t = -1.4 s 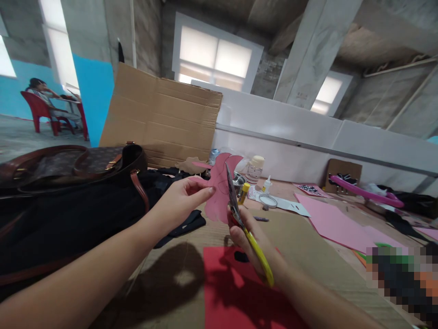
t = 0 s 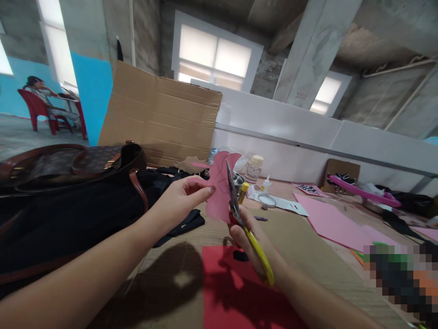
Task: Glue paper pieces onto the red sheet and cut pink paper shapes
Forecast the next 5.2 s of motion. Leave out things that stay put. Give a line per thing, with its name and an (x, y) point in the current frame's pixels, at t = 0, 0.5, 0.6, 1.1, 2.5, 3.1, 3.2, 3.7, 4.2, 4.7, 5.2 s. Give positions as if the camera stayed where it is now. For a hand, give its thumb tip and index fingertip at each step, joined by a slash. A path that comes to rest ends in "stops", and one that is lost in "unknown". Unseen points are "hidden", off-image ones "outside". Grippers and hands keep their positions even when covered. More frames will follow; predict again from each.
left hand: (221, 188)/(215, 193) (221, 187)/(213, 192) (219, 187)/(213, 192) (219, 186)/(212, 191) (215, 182)/(208, 191) (216, 180)/(208, 190) (216, 181)/(208, 190) stops

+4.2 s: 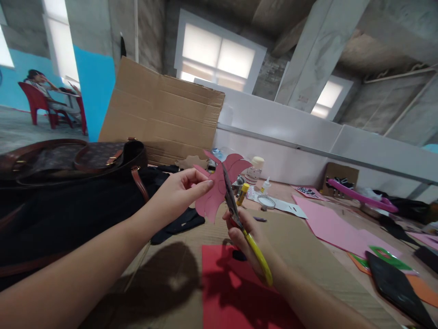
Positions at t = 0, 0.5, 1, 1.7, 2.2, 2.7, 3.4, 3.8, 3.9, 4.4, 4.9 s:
pink paper cutout: (218, 185) (219, 184) (218, 185) (218, 228) (224, 200) (215, 177) (212, 168) (219, 179) (219, 181) stops
scissors with yellow and red handles: (237, 218) (237, 218) (236, 218) (257, 204) (262, 206) (257, 210) (232, 220) (234, 221) stops
left hand: (217, 182)/(209, 189) (218, 182)/(210, 189) (216, 181)/(209, 188) (221, 224)/(216, 229) (220, 192)/(214, 186) (207, 178)/(204, 186) (206, 167)/(203, 171) (211, 177)/(210, 180) (212, 179)/(211, 181) (215, 181)/(216, 184) (216, 183)/(216, 185)
right hand: (228, 227)/(223, 222) (228, 227)/(224, 222) (228, 227)/(223, 220) (240, 211)/(242, 201) (242, 209)/(245, 201) (236, 215)/(240, 204) (223, 233)/(223, 225) (228, 230)/(221, 225) stops

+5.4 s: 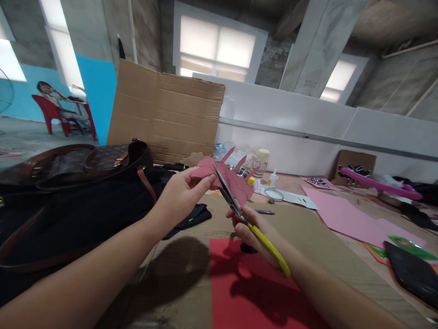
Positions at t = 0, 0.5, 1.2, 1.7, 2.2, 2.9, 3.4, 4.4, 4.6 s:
pink paper cutout: (224, 177) (224, 177) (225, 175) (225, 175) (226, 175) (226, 175) (226, 174) (214, 158) (207, 149)
left hand: (219, 177)/(219, 178) (217, 176)/(218, 178) (221, 176)/(220, 178) (219, 177)/(217, 181) (218, 176)/(216, 183) (218, 177)/(215, 184) (218, 178)/(214, 186) (207, 165)/(206, 174) (200, 159)/(200, 166)
right hand: (234, 223)/(227, 218) (233, 223)/(227, 219) (236, 219)/(230, 217) (235, 220)/(231, 217) (236, 221)/(230, 217) (236, 218)/(232, 217) (236, 218)/(232, 216) (231, 220)/(231, 208) (234, 224)/(231, 207)

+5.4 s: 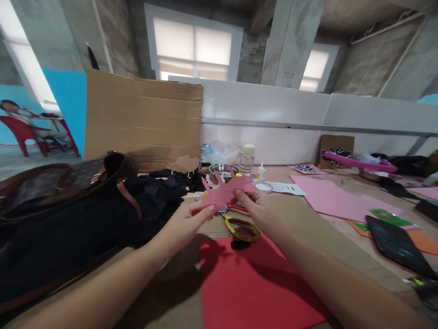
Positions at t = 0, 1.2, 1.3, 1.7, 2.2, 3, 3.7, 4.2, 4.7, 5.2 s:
pink paper cutout: (227, 193) (231, 217) (228, 218) (228, 224) (223, 219) (225, 225) (227, 219) (227, 214) (227, 221) (219, 215)
left hand: (221, 207)/(220, 218) (211, 195)/(218, 207) (220, 209)/(223, 212) (221, 222)/(222, 229) (218, 214)/(217, 220) (217, 218)/(215, 228) (215, 212)/(210, 224) (214, 205)/(214, 214) (213, 209)/(221, 206) (216, 207)/(217, 212)
right hand: (233, 190)/(228, 200) (232, 215)/(221, 210) (231, 213)/(220, 210) (227, 206)/(221, 209) (224, 210)/(219, 215) (223, 211)/(222, 222) (226, 204)/(227, 216) (228, 200)/(227, 212) (228, 200)/(232, 217) (223, 208)/(222, 205)

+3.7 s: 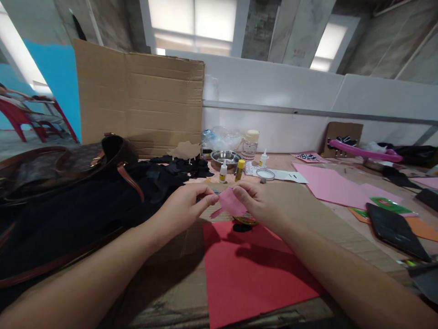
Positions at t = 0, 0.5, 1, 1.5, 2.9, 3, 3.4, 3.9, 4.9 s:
pink paper cutout: (231, 203) (231, 198) (231, 204) (222, 198) (216, 192) (214, 199) (221, 194) (220, 193) (219, 197)
left hand: (219, 196)/(214, 208) (217, 189)/(217, 198) (216, 193)/(225, 191) (220, 191)/(221, 196) (218, 185)/(212, 188) (218, 186)/(213, 187) (220, 189)/(215, 172) (222, 192)/(215, 194) (221, 194)/(216, 192)
right hand: (231, 188)/(231, 200) (232, 185)/(231, 196) (232, 184)/(235, 201) (227, 192)/(225, 190) (228, 192)/(226, 201) (226, 194)/(222, 196) (227, 192)/(230, 201) (228, 191)/(226, 197) (227, 192)/(228, 192)

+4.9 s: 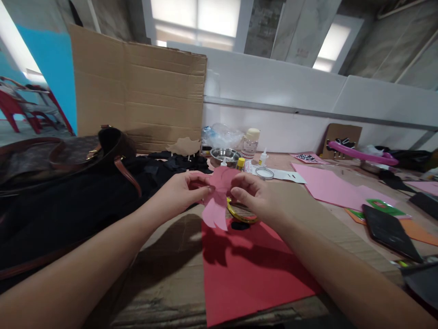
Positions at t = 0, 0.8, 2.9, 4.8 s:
pink paper cutout: (219, 195) hidden (222, 179) (222, 182)
scissors with yellow and red handles: (230, 200) (227, 194) (256, 172) (253, 174)
right hand: (227, 190)/(228, 189) (232, 197)/(227, 188) (238, 177)/(238, 170) (235, 182)/(232, 172)

